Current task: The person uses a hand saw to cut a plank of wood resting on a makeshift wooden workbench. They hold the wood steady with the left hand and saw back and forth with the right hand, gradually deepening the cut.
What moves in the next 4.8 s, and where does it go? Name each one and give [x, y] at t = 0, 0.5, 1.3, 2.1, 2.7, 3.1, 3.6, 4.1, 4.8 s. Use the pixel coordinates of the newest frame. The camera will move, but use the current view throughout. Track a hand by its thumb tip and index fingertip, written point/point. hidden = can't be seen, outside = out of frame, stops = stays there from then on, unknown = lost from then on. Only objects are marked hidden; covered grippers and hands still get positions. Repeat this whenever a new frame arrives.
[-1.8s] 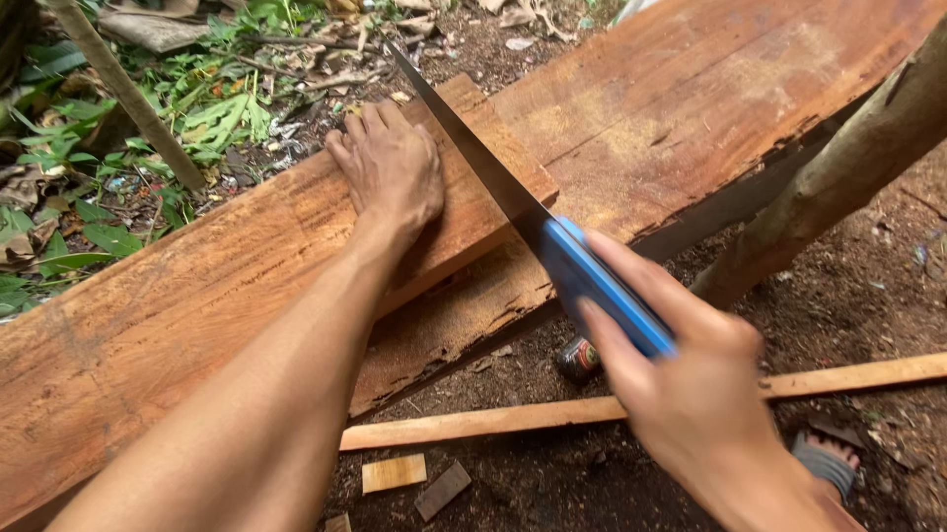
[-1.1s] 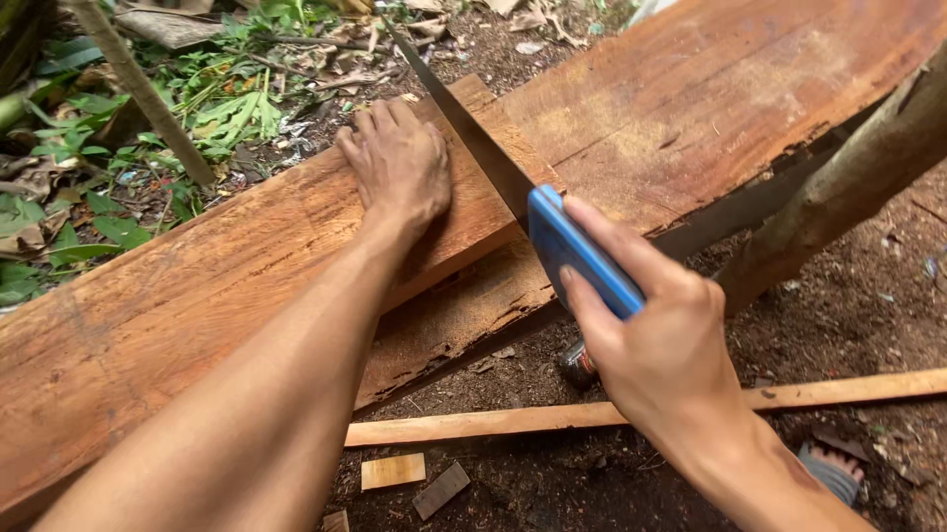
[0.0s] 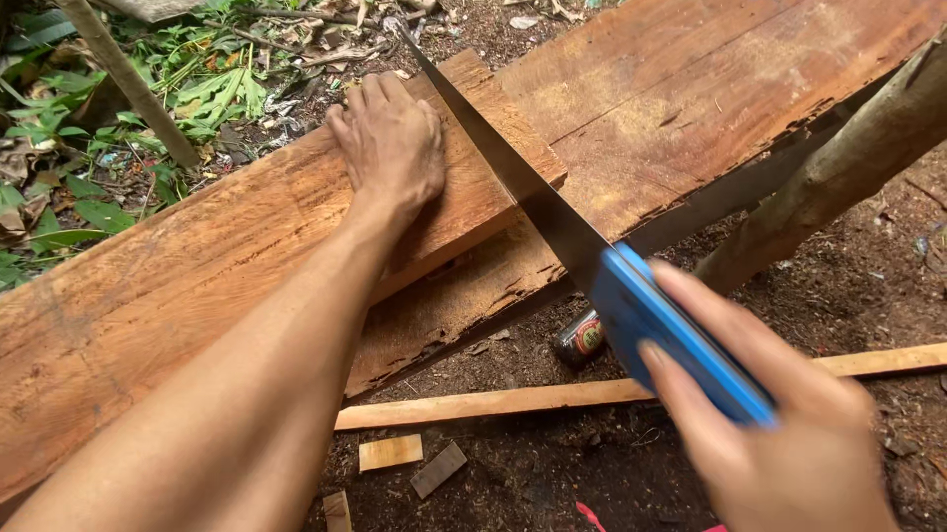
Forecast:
hand saw with blue handle: [598, 270] [613, 303] [548, 223] [546, 213] [538, 218] [532, 211] [542, 214] stops
thick reddish wooden plank: [237, 275] [237, 282] [230, 289] [190, 297] [312, 256] [312, 256] [312, 256] [312, 256] [206, 279]
left hand: [416, 118]/[404, 108] [411, 115]/[395, 95] [408, 111]/[395, 93] [408, 93]/[385, 65] [387, 54]/[379, 18] [380, 57]/[347, 43] [402, 59]/[362, 43] [386, 52]/[375, 46] [430, 147]/[372, 112]
right hand: [644, 353]/[662, 254] [669, 391]/[679, 289] [589, 296]/[593, 205] [587, 291]/[597, 200] [577, 305]/[587, 214] [571, 301]/[587, 213] [579, 297]/[592, 215] [574, 301]/[588, 217] [586, 310]/[593, 217]

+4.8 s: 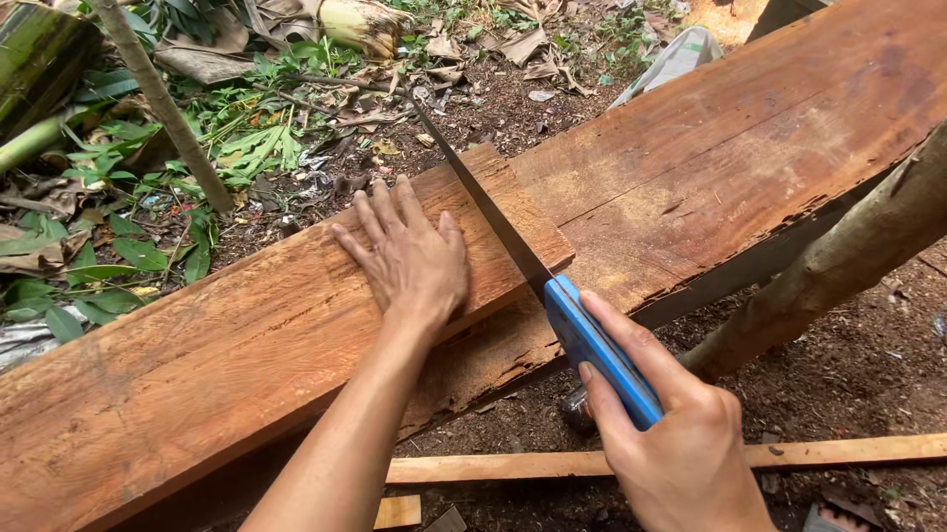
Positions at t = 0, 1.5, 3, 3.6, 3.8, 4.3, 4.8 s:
hand saw with blue handle: [549, 291] [522, 261] [557, 363] [565, 361] [552, 342] [519, 273] [584, 363]
thick reddish wooden plank: [244, 347] [226, 358] [224, 348] [234, 377] [236, 374] [244, 365] [269, 357]
left hand: [446, 211]/[395, 177] [437, 198]/[401, 166] [250, 446]/[219, 318] [455, 194]/[418, 156] [452, 198]/[418, 162] [461, 194]/[423, 152] [460, 194]/[421, 152]
right hand: [585, 379]/[593, 291] [572, 351]/[567, 348] [614, 467]/[617, 416] [608, 475]/[635, 386] [592, 442]/[607, 352] [546, 342]/[555, 269] [621, 450]/[635, 360]

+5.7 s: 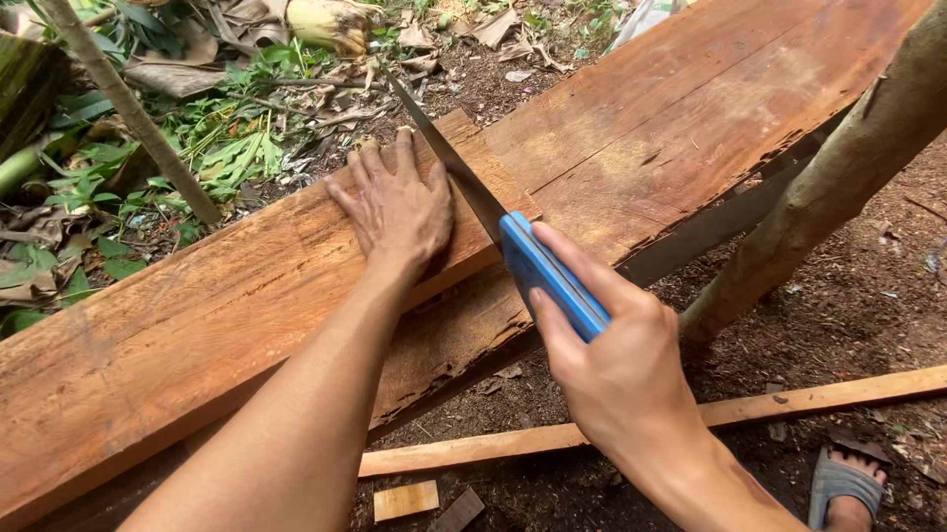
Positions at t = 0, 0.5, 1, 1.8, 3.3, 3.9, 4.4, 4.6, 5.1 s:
hand saw with blue handle: [505, 233] [516, 236] [580, 323] [539, 267] [551, 294] [528, 268] [515, 246] [580, 332] [521, 258]
right hand: [540, 306]/[544, 233] [551, 304]/[556, 230] [625, 407]/[641, 323] [570, 344]/[579, 269] [594, 383]/[602, 294] [568, 347]/[574, 267] [560, 327]/[566, 254] [626, 418]/[640, 333] [561, 331]/[568, 252]

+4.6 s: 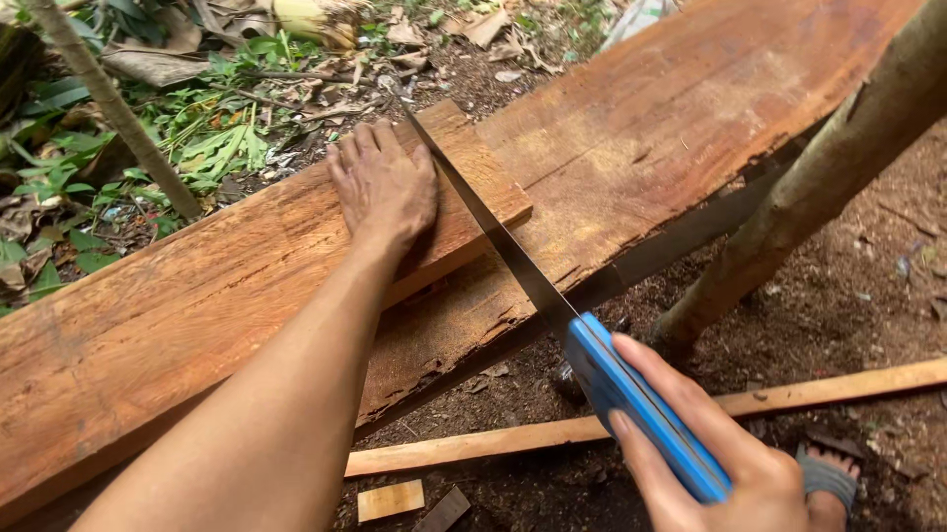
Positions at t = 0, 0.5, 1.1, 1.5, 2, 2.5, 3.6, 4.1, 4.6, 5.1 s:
hand saw with blue handle: [571, 328] [513, 253] [486, 224] [490, 214] [579, 314] [538, 279] [492, 219] [508, 222] [544, 266] [580, 313]
right hand: [616, 414]/[630, 329] [553, 327]/[560, 247] [530, 301]/[537, 226] [531, 283]/[537, 212] [623, 402]/[639, 318] [586, 367]/[596, 282] [533, 292]/[537, 220] [549, 299]/[553, 222] [584, 345]/[588, 261] [628, 399]/[639, 310]

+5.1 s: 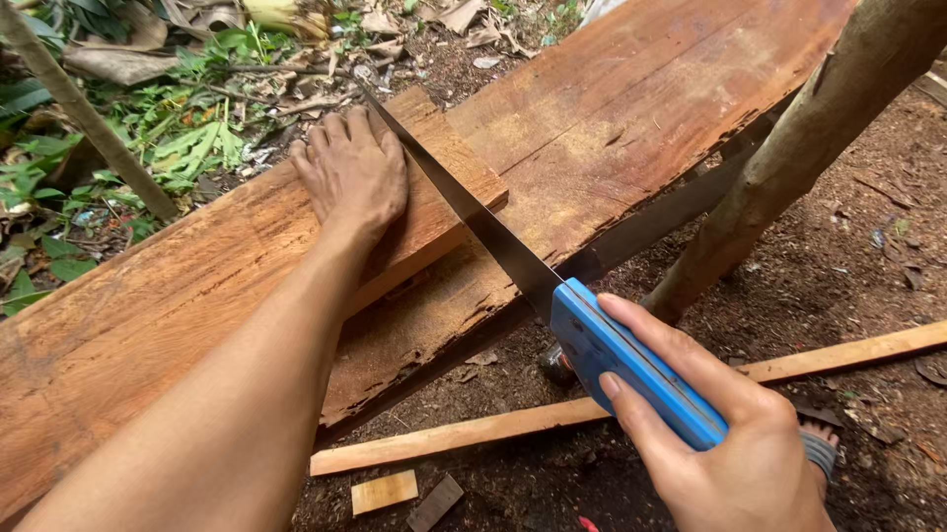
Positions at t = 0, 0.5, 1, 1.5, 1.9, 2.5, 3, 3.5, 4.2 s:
hand saw with blue handle: [555, 299] [492, 238] [459, 189] [494, 234] [567, 313] [552, 288] [451, 176] [458, 186] [455, 173]
thick reddish wooden plank: [216, 299] [202, 304] [199, 299] [207, 300] [211, 298] [212, 302] [201, 294] [183, 323] [195, 318]
left hand: [391, 134]/[359, 115] [390, 137]/[356, 112] [391, 134]/[358, 114] [396, 131]/[356, 102] [390, 134]/[360, 110] [388, 140]/[362, 121] [394, 136]/[353, 105] [366, 191]/[313, 153] [416, 149]/[381, 108]
right hand: [604, 382]/[614, 293] [542, 320]/[540, 234] [503, 260]/[503, 186] [543, 315]/[546, 239] [613, 396]/[625, 307] [598, 368]/[602, 276] [496, 245]/[492, 173] [494, 242]/[487, 145] [501, 241]/[501, 248]

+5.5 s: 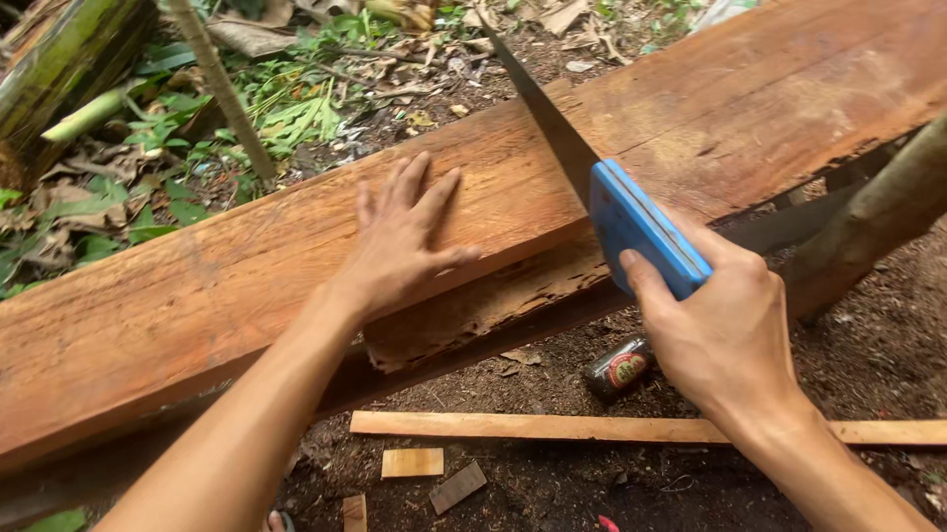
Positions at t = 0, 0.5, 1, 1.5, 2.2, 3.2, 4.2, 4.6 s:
hand saw with blue handle: [595, 186] [597, 172] [630, 231] [593, 176] [597, 172] [658, 299] [592, 166] [587, 164]
thick reddish wooden plank: [289, 266] [307, 256] [307, 258] [304, 253] [314, 248] [311, 246] [311, 247] [303, 254]
left hand: [477, 253]/[449, 169] [551, 144]/[511, 97] [543, 146]/[508, 103] [544, 145]/[509, 99] [552, 149]/[517, 104] [545, 146]/[510, 98] stops
right hand: [631, 257]/[649, 197] [622, 244]/[635, 166] [665, 315]/[682, 235] [621, 249]/[636, 174] [615, 255]/[637, 177] [703, 389]/[722, 315] [622, 243]/[636, 170] [612, 239]/[626, 153]

